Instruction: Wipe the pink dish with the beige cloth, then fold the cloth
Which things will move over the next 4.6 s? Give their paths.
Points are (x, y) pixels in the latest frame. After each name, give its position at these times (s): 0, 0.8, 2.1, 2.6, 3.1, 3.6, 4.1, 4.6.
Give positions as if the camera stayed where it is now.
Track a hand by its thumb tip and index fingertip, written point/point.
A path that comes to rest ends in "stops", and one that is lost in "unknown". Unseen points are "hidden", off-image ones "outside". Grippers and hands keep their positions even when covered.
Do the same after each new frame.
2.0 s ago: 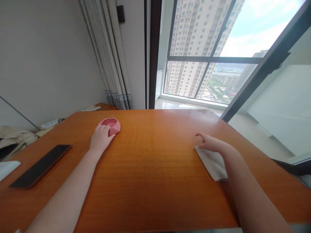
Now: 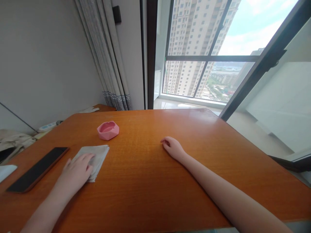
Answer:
pink faceted dish: (108, 130) (108, 130) (108, 130) (119, 128) (155, 134) stops
beige cloth: (88, 162) (88, 162) (88, 162) (88, 162) (88, 162) (88, 162) (93, 164) (149, 149)
left hand: (91, 162)/(96, 155) (156, 143)/(155, 145) (121, 127)/(121, 121) (124, 133)/(122, 131) (157, 142)/(153, 143) (127, 135)/(129, 130) (95, 152)/(91, 150) (153, 131)/(152, 119)
right hand: (166, 144)/(161, 144) (156, 140)/(156, 142) (160, 139)/(156, 137) (160, 136)/(157, 136) (162, 130)/(160, 133) (164, 130)/(160, 132) (164, 130)/(161, 131) (150, 144)/(147, 140)

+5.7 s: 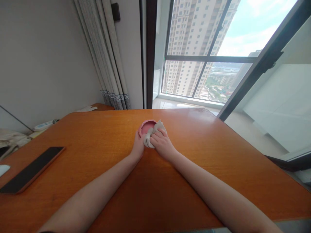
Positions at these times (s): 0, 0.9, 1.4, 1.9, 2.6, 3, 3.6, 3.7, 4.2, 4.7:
beige cloth: (153, 135) (151, 140) stops
left hand: (147, 133)/(145, 130) (146, 134)/(144, 129) (145, 134)/(142, 125) (146, 135)/(140, 124) (146, 135)/(142, 124) (146, 132)/(139, 122) (146, 131)/(143, 130) (148, 132)/(144, 129) (144, 132)/(144, 130) (144, 131)/(142, 124)

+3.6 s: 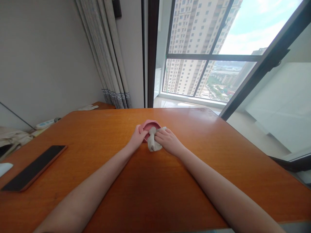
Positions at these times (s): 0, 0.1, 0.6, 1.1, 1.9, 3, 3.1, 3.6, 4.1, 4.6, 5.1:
left hand: (147, 130)/(144, 129) (150, 131)/(146, 128) (146, 132)/(146, 129) (146, 130)/(144, 123) (151, 134)/(143, 124) (150, 133)/(142, 123) (150, 133)/(143, 125) (150, 133)/(143, 125) (149, 133)/(141, 122) stops

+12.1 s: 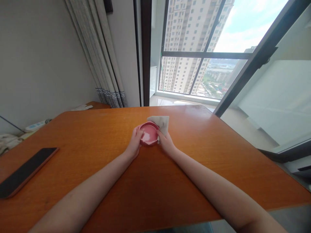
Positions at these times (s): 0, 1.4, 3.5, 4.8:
pink faceted dish: (149, 133) (143, 129) (146, 132) (148, 131)
beige cloth: (161, 126) (157, 129) (161, 126) (160, 134)
left hand: (143, 128)/(142, 126) (139, 128)/(136, 124) (142, 130)/(142, 128) (143, 130)/(144, 127)
right hand: (157, 129)/(154, 123) (150, 133)/(147, 131) (156, 129)/(152, 128) (159, 128)/(156, 126)

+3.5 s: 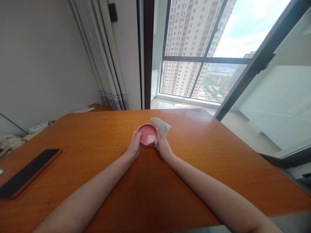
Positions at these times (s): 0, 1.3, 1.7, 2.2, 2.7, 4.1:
pink faceted dish: (147, 135) (149, 134) (144, 133) (145, 134) (144, 133) (143, 130)
beige cloth: (162, 129) (161, 137) (156, 139) (154, 143) (153, 143) (153, 147)
left hand: (143, 133)/(144, 130) (145, 133)/(145, 129) (140, 131)/(139, 129) (138, 131)/(138, 128) (139, 130)/(138, 127) (134, 128)/(137, 127)
right hand: (157, 132)/(153, 131) (160, 131)/(157, 129) (155, 134)/(152, 131) (155, 133)/(151, 132) (154, 134)/(151, 133) (158, 132)/(158, 138)

